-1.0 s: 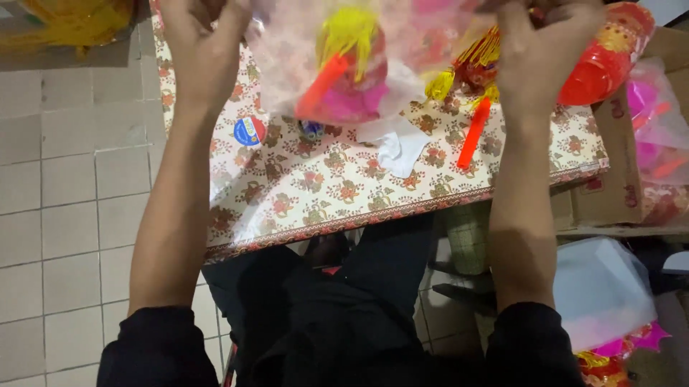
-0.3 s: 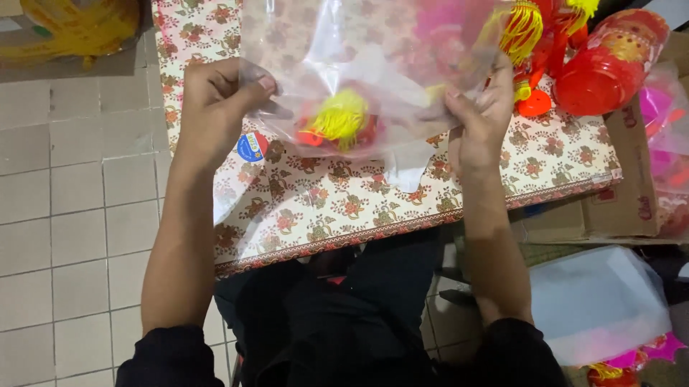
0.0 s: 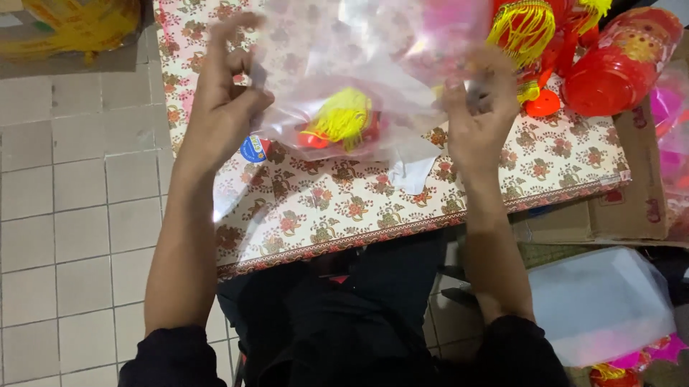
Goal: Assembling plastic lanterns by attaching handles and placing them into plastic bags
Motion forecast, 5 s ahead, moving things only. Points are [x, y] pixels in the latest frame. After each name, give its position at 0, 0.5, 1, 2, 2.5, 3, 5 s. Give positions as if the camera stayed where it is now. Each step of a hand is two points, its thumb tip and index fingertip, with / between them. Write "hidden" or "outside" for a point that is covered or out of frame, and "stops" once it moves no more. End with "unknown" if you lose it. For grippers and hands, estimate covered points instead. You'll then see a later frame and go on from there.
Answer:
clear plastic bag with small lantern inside: [347, 105] [349, 109] [342, 80] [651, 165] outside [682, 194] hidden
left hand: [261, 98]/[254, 21] [292, 170]/[301, 84] [256, 63]/[257, 42] [568, 152]/[578, 73] [676, 207]/[668, 191] [671, 215]/[639, 199] [302, 59]/[254, 14]
right hand: [454, 72]/[485, 48] [419, 135]/[436, 90] [477, 76]/[481, 71] outside unknown

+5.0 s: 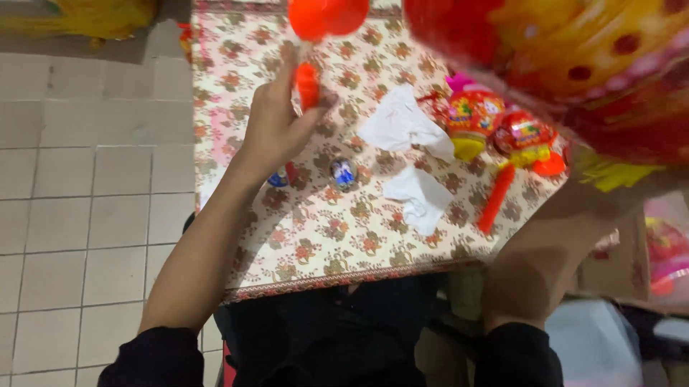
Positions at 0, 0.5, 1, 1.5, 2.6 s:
large red lantern with yellow tassels and handle: hidden [435, 68] [416, 78] [401, 99] [376, 118]
left hand: [344, 100]/[303, 51] [329, 129]/[321, 119] [322, 121]/[324, 104] [330, 138]/[333, 121] [361, 141]/[356, 117]

